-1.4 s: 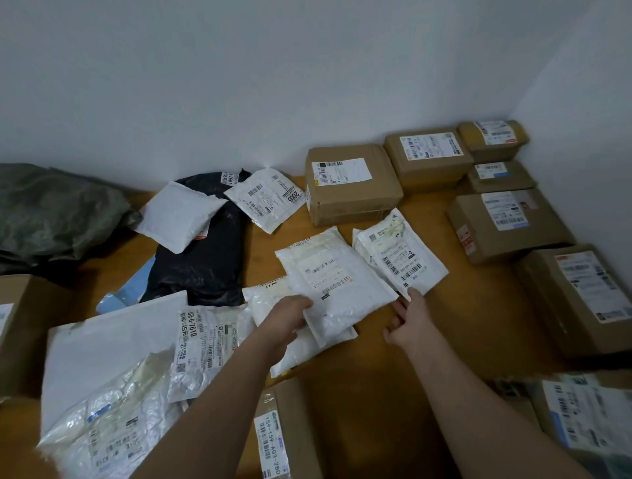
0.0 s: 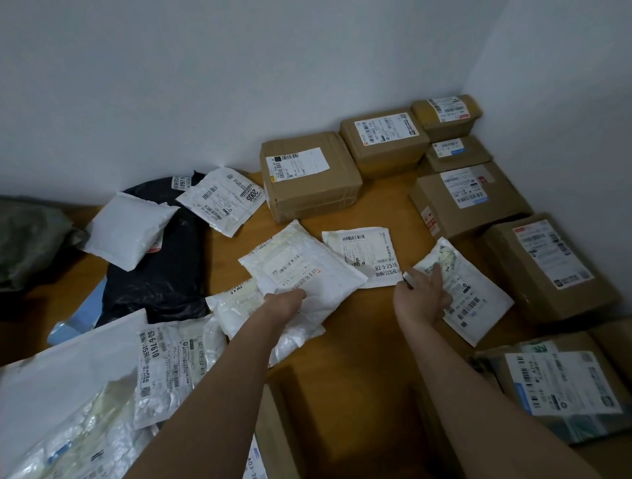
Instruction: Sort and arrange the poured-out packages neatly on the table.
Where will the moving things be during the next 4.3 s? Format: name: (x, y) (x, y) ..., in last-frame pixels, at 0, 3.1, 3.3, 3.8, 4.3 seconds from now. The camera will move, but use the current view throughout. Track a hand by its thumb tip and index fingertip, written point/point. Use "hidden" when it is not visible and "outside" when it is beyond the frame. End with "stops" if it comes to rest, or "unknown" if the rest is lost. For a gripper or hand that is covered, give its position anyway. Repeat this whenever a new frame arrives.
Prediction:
small flat white mailer: (363, 256) (390, 216) stops
long white padded mailer: (302, 272) (302, 266) (298, 268) (361, 324) (397, 316)
left hand: (303, 290)/(276, 297) (319, 303)/(276, 290) (315, 292)/(286, 295) (307, 306)/(308, 314) (335, 323)/(335, 323)
right hand: (404, 283)/(405, 267) (386, 260)/(383, 240) (348, 268)/(346, 255) (382, 289)/(376, 285) (370, 327)/(374, 292)

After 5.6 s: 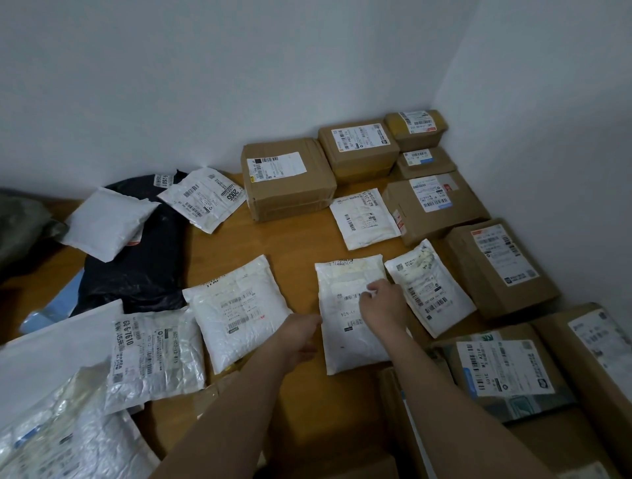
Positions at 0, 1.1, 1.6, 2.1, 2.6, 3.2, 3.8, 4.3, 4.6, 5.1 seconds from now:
long white padded mailer: (354, 313) (368, 304) (366, 299) (366, 299) (366, 299) (374, 303) stops
square white padded mailer: (237, 310) (237, 310) (239, 312) (244, 278) (266, 255) (285, 250) (284, 306) (292, 319) stops
small cardboard box: (222, 405) (222, 405) (222, 405) (222, 405) (222, 405) (222, 405) (222, 405) (222, 405) (222, 405) (241, 430)
left hand: (323, 318)/(319, 321) (278, 308)/(281, 310) (207, 309)/(202, 317) (218, 312)/(207, 291) (244, 276)/(233, 271) (258, 273)/(256, 277) (251, 333)/(236, 326) (253, 333)/(255, 325) (226, 336)/(226, 334) (213, 380)/(207, 392)
right hand: (366, 291)/(370, 283) (332, 319)/(353, 280) (277, 311)/(280, 293) (288, 290)/(284, 269) (327, 285)/(330, 284) (333, 297)/(347, 289) (324, 271)/(327, 262) (307, 300)/(303, 280) (288, 310)/(283, 307) (233, 381)/(245, 374)

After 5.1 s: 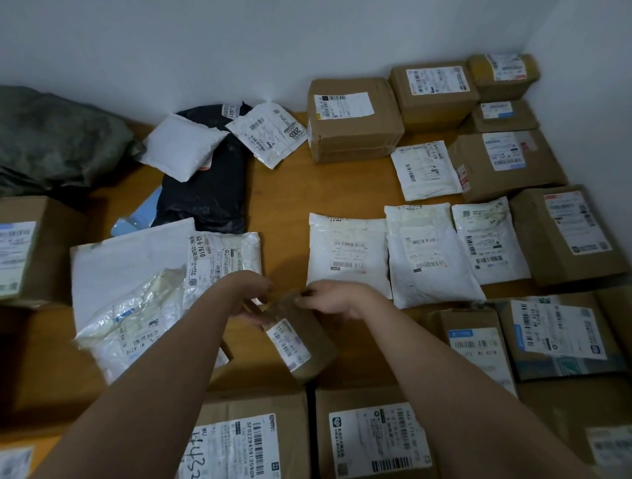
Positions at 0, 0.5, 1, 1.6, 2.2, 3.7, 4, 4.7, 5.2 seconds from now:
square white padded mailer: (348, 255) (348, 255) (348, 255) (344, 282) (349, 288) (343, 289) (336, 289) stops
small cardboard box: (298, 338) (336, 333) (378, 354) (389, 355) stops
small glossy white bubble mailer: (223, 265) (223, 265) (223, 265) (223, 265) (223, 265) (223, 265) (223, 265) (223, 271) (258, 233)
left hand: (274, 296)/(266, 306) (311, 293)/(305, 312) (340, 306)/(332, 327) (296, 267)/(301, 269) (336, 290)/(337, 273) (305, 260)/(314, 255) (225, 261)/(237, 254) (188, 274)/(197, 269) (217, 243)/(227, 233)
right hand: (293, 298)/(299, 297) (341, 293)/(354, 304) (373, 266)/(378, 272) (340, 276)/(334, 267) (385, 262)/(395, 246) (359, 255)/(350, 255) (336, 252)/(325, 249) (254, 284)/(267, 270) (291, 249)/(297, 233)

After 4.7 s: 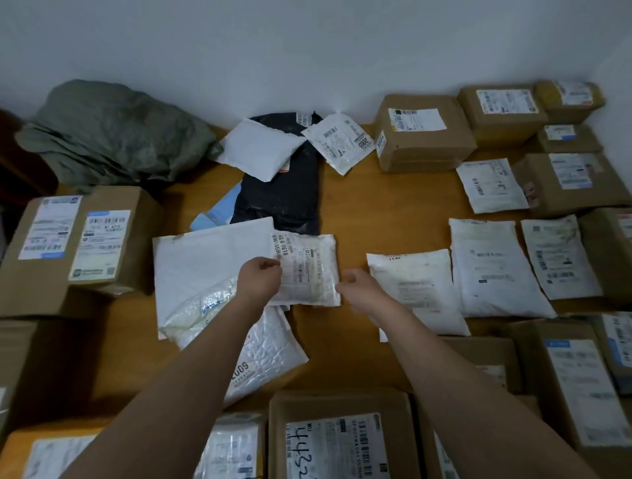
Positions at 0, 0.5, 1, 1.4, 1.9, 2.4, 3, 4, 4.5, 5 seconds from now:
small glossy white bubble mailer: (303, 269) (343, 233) (388, 213) (421, 200) (413, 201) (416, 196) (422, 196) stops
large white envelope: (210, 265) (210, 265) (210, 265) (210, 265) (210, 265) (210, 265) (210, 265) (210, 265) (214, 263) (229, 241)
left hand: (276, 269)/(281, 265) (310, 240)/(317, 232) (334, 231)/(340, 227) (340, 231)/(347, 229) (365, 233)/(370, 232) (395, 223)/(395, 217) (420, 221)/(407, 214) (224, 233)/(231, 232) (184, 287)/(186, 290) (180, 273)/(183, 274)
right hand: (336, 283)/(342, 271) (378, 251)/(380, 236) (379, 234)/(380, 219) (398, 224)/(402, 204) (404, 234)/(401, 224) (445, 238)/(443, 238) (450, 240)/(451, 251) (310, 265)/(305, 261) (272, 285)/(286, 277) (297, 264)/(292, 252)

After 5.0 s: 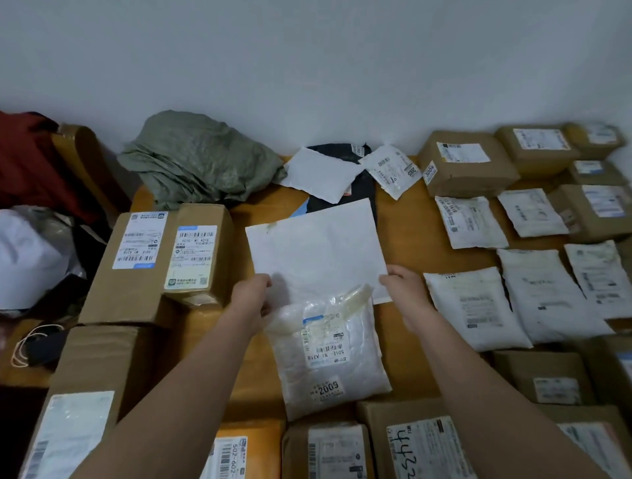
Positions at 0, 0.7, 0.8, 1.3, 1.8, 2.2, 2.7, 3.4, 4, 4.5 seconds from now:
large white envelope: (316, 255) (351, 281) (351, 279) (354, 284) (415, 289) (411, 290) (411, 290) (411, 290) (408, 291) (399, 291)
glossy bubble mailer marked 2009: (326, 351) (326, 351) (326, 351) (326, 351) (326, 351) (322, 332) (270, 325) (267, 349) (265, 343) (265, 343)
left hand: (269, 283)/(269, 285) (282, 276)/(284, 285) (294, 281)/(295, 286) (311, 272)/(311, 269) (286, 283)/(285, 287) (275, 297)/(277, 297) (222, 309)/(228, 311) (225, 340)/(225, 353) (306, 289)/(308, 293) (344, 294)/(345, 296)
right hand: (382, 277)/(375, 266) (408, 290)/(408, 273) (403, 288)/(408, 269) (391, 253)/(402, 248) (393, 267)/(385, 259) (347, 305)/(355, 282) (312, 319)/(316, 297) (314, 334)/(314, 336) (382, 303)/(391, 280) (433, 288)/(450, 279)

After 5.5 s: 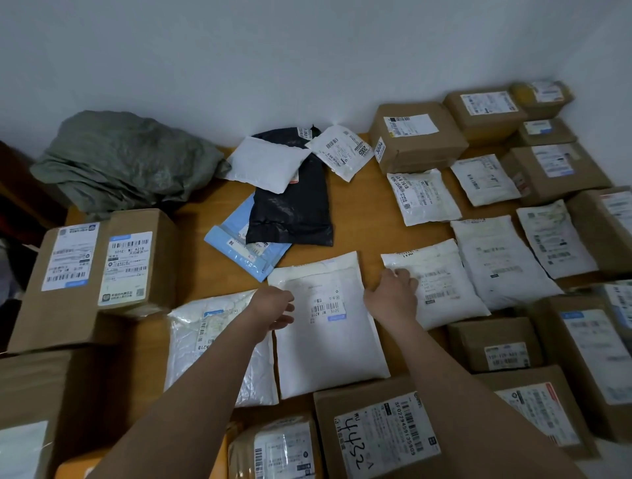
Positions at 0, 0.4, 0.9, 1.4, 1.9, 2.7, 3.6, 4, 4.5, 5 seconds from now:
square white padded mailer: (436, 284) (432, 283) (430, 291) (404, 314) stops
large white envelope: (327, 324) (314, 324) stops
black plastic mailer bag: (291, 191) (291, 191) (291, 191) (291, 191) (291, 192) (309, 234) (295, 191) (315, 178) (312, 140) (309, 147)
plain white padded pouch: (265, 163) (265, 163) (265, 163) (265, 163) (265, 163) (265, 163) (265, 163) (265, 163) (265, 163) (248, 155)
left hand: (291, 296)/(291, 300) (294, 299)/(294, 302) (312, 277)/(314, 281) (321, 252)/(324, 252) (307, 224)/(304, 230) (264, 239)/(270, 235) (238, 170)/(252, 166) (253, 158)/(262, 154) (259, 183)/(263, 176) (269, 172)/(269, 166)
right hand: (371, 286)/(380, 275) (384, 289)/(404, 270) (409, 280)/(420, 253) (384, 243)/(383, 244) (362, 245)/(356, 242) (368, 206)/(368, 197) (346, 194)/(352, 160) (389, 137)/(377, 137) (347, 170)/(339, 169) (338, 189)/(335, 171)

